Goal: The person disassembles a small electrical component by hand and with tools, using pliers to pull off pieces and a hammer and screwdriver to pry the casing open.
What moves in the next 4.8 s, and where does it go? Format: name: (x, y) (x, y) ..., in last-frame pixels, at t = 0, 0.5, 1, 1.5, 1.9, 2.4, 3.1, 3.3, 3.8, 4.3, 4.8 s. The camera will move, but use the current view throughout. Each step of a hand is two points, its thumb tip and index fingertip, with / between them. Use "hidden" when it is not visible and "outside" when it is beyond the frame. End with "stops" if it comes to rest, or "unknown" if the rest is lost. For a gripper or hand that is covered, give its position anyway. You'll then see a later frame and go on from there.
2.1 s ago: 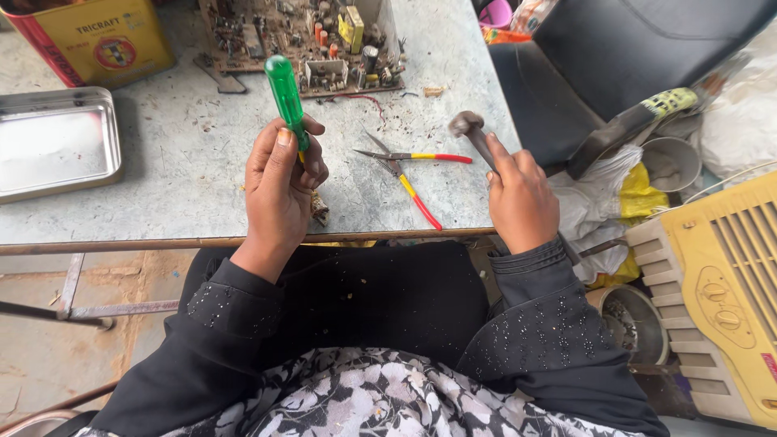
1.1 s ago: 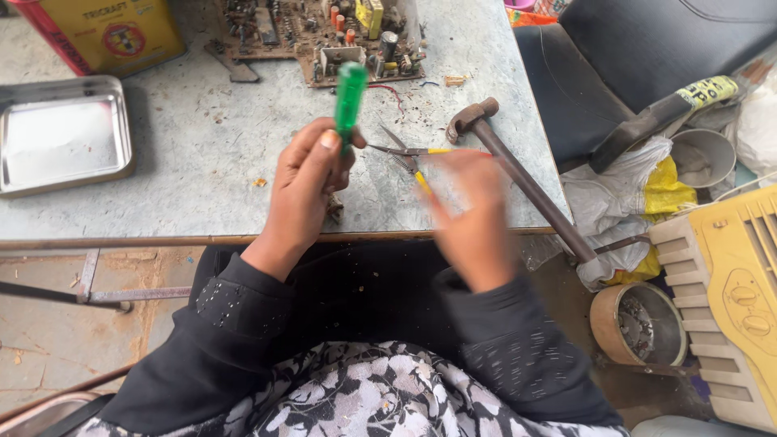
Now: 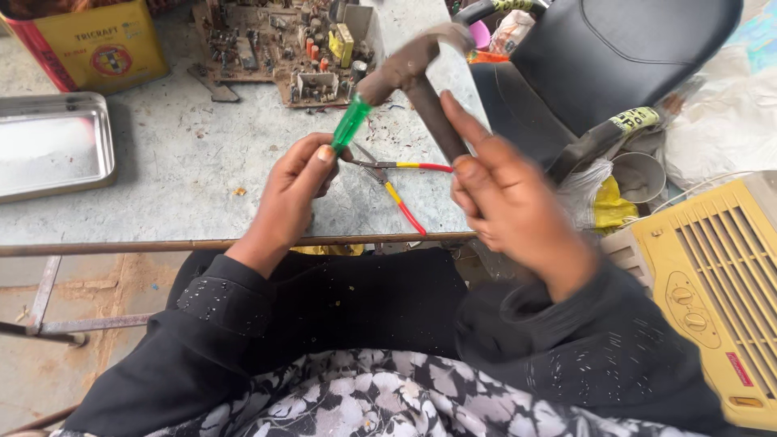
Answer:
green-handled screwdriver: (341, 140) (332, 141) (316, 138) (312, 138) (320, 140) (330, 144) (312, 140) (305, 140) (310, 141) (328, 144) (329, 142)
rusty claw hammer: (444, 136) (474, 122) (494, 177) (483, 174) (482, 175) (480, 166) (461, 201) (459, 200) (474, 192) (473, 195) (590, 109)
left hand: (329, 152)/(347, 157) (320, 152)/(341, 161) (310, 150)/(335, 140) (302, 147)/(325, 128) (310, 149)/(332, 140) (323, 155)/(340, 160) (306, 155)/(327, 148) (298, 151)/(319, 145) (305, 151)/(324, 147) (320, 154)/(340, 153) (319, 154)/(340, 155)
right hand: (496, 173)/(506, 153) (485, 161)/(480, 101) (494, 200)/(501, 160) (481, 193)/(487, 160) (481, 193)/(487, 158) (471, 188)/(486, 140) (458, 224)/(470, 175) (458, 223)/(470, 177) (469, 214)/(481, 169) (469, 216)/(480, 171) (575, 132)/(617, 53)

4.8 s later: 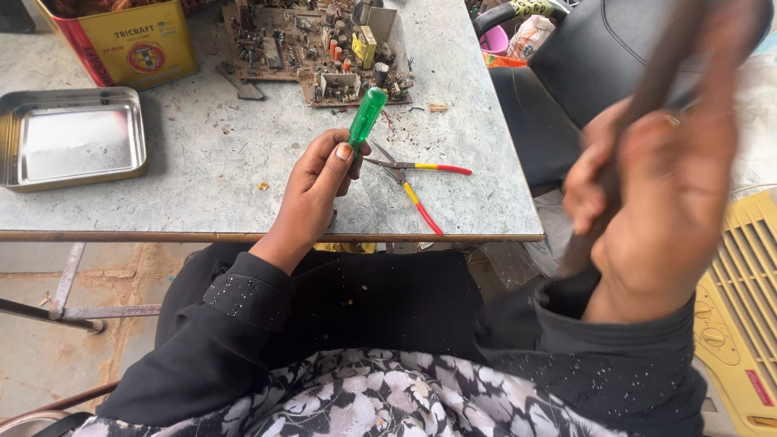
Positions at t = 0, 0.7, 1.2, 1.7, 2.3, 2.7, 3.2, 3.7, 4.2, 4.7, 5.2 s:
green-handled screwdriver: (357, 138) (346, 145) (349, 139) (338, 132) (317, 132) (388, 201) (424, 225) (396, 255) (368, 314) (372, 346) (365, 361)
rusty claw hammer: (631, 115) (469, 137) (626, 91) (550, 116) (502, 169) stops
small orange-wrapped electrical component: hidden hidden hidden (327, 213) (331, 191) (331, 193) (331, 196) (307, 213) (312, 257) (317, 285) (318, 315)
left hand: (347, 150)/(366, 152) (339, 157)/(355, 160) (339, 155)/(354, 160) (330, 145)/(348, 146) (317, 142)/(326, 132) (368, 214)/(379, 189) (341, 218)/(334, 180) (296, 193)/(323, 173) (284, 220)/(321, 184) (282, 256)/(307, 255) (277, 305)/(303, 288)
right hand: (615, 138)/(662, 60) (491, 180)/(479, 116) (486, 159)/(478, 117) (540, 137)/(566, 78) (495, 177)/(498, 147) (408, 236)/(435, 170) (423, 234)/(419, 207) (393, 266)/(391, 232) (366, 328)/(363, 280) (367, 356)/(355, 307) (365, 385)/(353, 330)

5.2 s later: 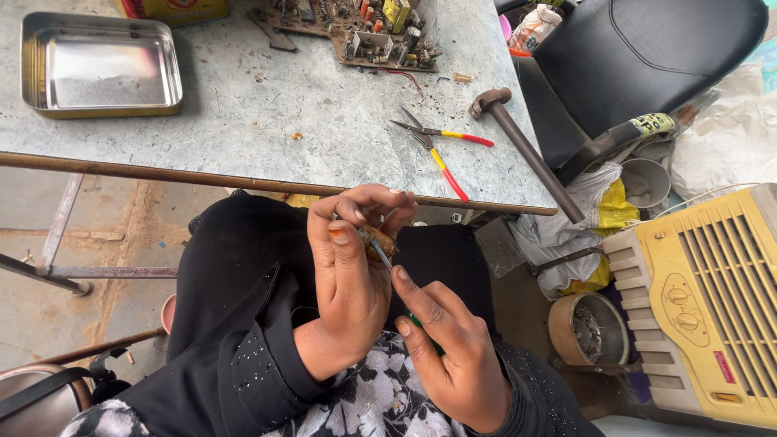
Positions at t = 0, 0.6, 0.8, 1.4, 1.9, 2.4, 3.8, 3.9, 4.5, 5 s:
green-handled screwdriver: (408, 297) (447, 275) (429, 307) (407, 318) (381, 309) (422, 286) (358, 290) (343, 285) (408, 263) (354, 296)
small orange-wrapped electrical component: (376, 243) (403, 280) (376, 248) (373, 251) (368, 246) (360, 253) (340, 228) (325, 221) (354, 252) (294, 219)
left hand: (340, 228)/(361, 217) (375, 279)/(390, 271) (334, 237)/(356, 228) (370, 259)/(369, 239) (348, 224)/(347, 169) (317, 239)/(340, 180) (292, 230)/(327, 174) (263, 225)/(290, 163) (295, 235)/(339, 166) (223, 200)/(265, 139)
right hand: (404, 322)/(399, 266) (433, 292)/(448, 236) (428, 314)/(441, 258) (401, 331)/(404, 271) (387, 334)/(381, 276) (428, 281)/(445, 222) (355, 319)/(354, 259) (347, 316)/(347, 256) (421, 241)/(465, 160) (337, 319)/(328, 257)

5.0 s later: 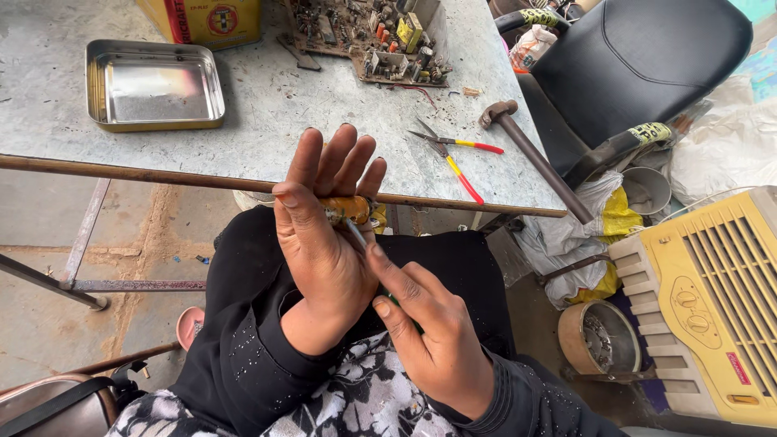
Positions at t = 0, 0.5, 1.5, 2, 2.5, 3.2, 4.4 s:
green-handled screwdriver: (387, 286) (383, 288) (409, 147) stops
small orange-wrapped electrical component: (344, 211) (347, 207) (306, 148) (399, 194) (474, 231) (463, 247) (461, 257)
left hand: (287, 195)/(318, 144) (306, 216)/(336, 168) (242, 117)/(277, 76) (410, 176)/(430, 144) (479, 259)/(475, 212) (473, 270)/(463, 232) (471, 278)/(463, 245)
right hand: (378, 302)/(371, 245) (377, 301)/(369, 240) (395, 148)/(389, 119) (394, 209)/(400, 181) (474, 242)/(474, 225) (477, 253)/(477, 251) (475, 260)/(476, 259)

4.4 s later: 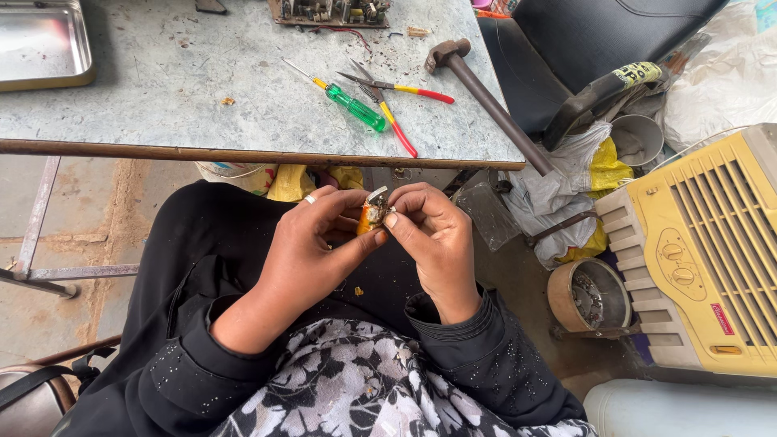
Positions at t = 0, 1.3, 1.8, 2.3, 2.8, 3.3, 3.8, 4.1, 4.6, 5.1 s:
small orange-wrapped electrical component: (373, 214) (364, 206) (358, 201) (375, 211) (379, 191) (381, 198) (385, 203) (390, 213) (392, 211) (418, 211)
left hand: (383, 238)/(374, 199) (368, 223)/(368, 194) (361, 214)/(368, 190) (369, 219)/(390, 203) (365, 204)/(384, 190) (369, 198)/(389, 192) (387, 211)/(387, 201) (391, 219)/(390, 214) (390, 213)/(401, 206) (417, 218)/(421, 206)
right hand: (392, 217)/(393, 216) (382, 217)/(383, 210) (374, 218)/(373, 207) (392, 210)/(390, 205) (385, 218)/(392, 183) (386, 222)/(390, 190) (397, 212)/(398, 199) (405, 214)/(405, 211) (402, 216)/(403, 210) (429, 217)/(430, 210)

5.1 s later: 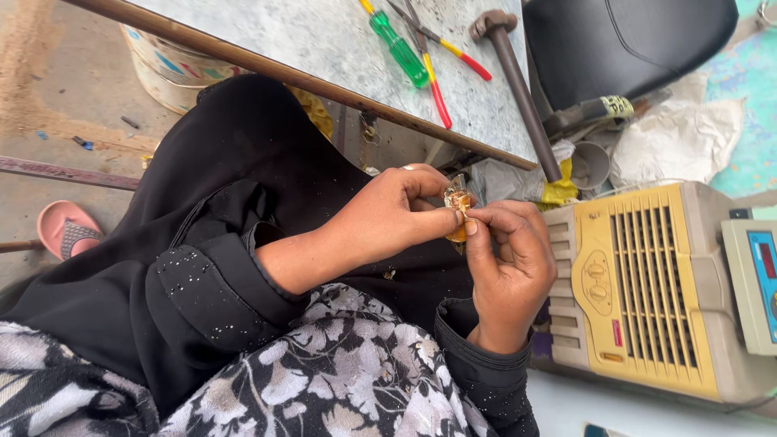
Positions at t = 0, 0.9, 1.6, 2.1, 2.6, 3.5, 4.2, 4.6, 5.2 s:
small orange-wrapped electrical component: (458, 209) (459, 229) (416, 201) (400, 185) (392, 193) (391, 190) stops
left hand: (457, 217)/(454, 203) (453, 238)/(454, 225) (416, 216)/(414, 198) (397, 202)/(396, 174) (393, 203)/(399, 181) (380, 212)/(408, 145) (385, 192)/(394, 142) (381, 186)/(373, 172) (400, 210)/(392, 183)
right hand: (471, 219)/(476, 213) (476, 233)/(481, 228) (433, 210)/(437, 204) (417, 196)/(421, 188) (416, 191)/(417, 188) (409, 207)/(419, 166) (420, 202)/(419, 189) (407, 207)/(438, 163) (413, 193)/(412, 180)

